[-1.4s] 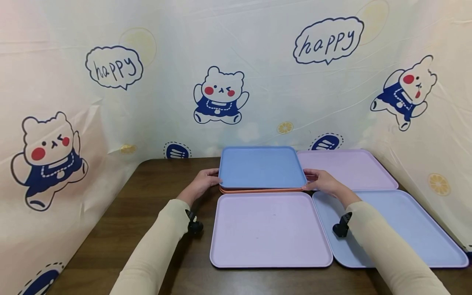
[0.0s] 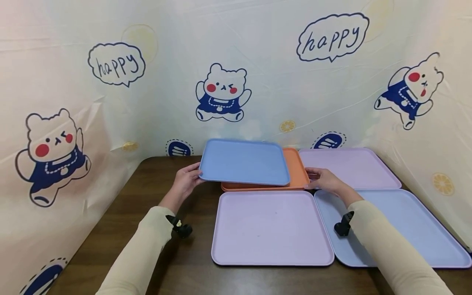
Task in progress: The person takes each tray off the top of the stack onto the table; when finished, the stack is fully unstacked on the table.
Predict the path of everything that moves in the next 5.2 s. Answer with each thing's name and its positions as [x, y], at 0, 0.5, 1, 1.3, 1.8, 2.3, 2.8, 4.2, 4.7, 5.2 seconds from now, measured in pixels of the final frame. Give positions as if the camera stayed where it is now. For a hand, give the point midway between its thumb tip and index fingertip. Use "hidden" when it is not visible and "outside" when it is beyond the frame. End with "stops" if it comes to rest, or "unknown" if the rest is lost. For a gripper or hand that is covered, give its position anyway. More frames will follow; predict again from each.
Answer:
blue plastic tray: [244, 162] [220, 160] [192, 159] [181, 166] [173, 172] [172, 176] [176, 175] [182, 172] stops
left hand: [194, 167] [167, 168] [136, 173] [124, 177] [117, 185] [117, 187] [122, 188] [130, 186] [131, 187] [131, 182]

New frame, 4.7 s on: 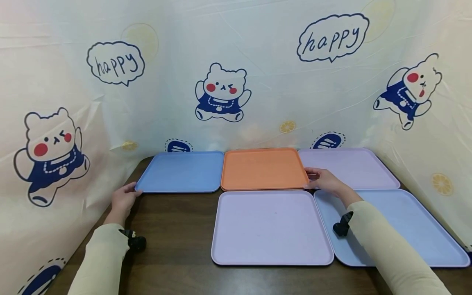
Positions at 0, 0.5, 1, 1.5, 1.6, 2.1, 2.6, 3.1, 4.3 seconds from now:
left hand: [130, 186] [130, 182] [152, 175] [186, 169] [192, 169] [212, 169] [218, 169] [219, 171] [213, 163]

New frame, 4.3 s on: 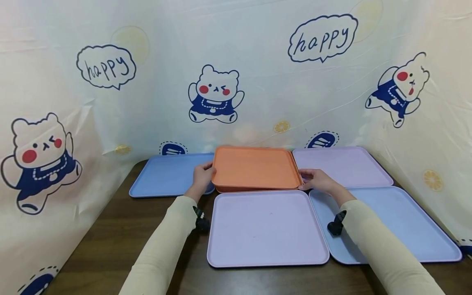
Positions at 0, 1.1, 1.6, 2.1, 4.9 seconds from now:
orange plastic tray: [257, 166] [220, 165] [190, 177] [167, 199] [154, 230]
left hand: [208, 165] [170, 164] [134, 177] [108, 198] [102, 232]

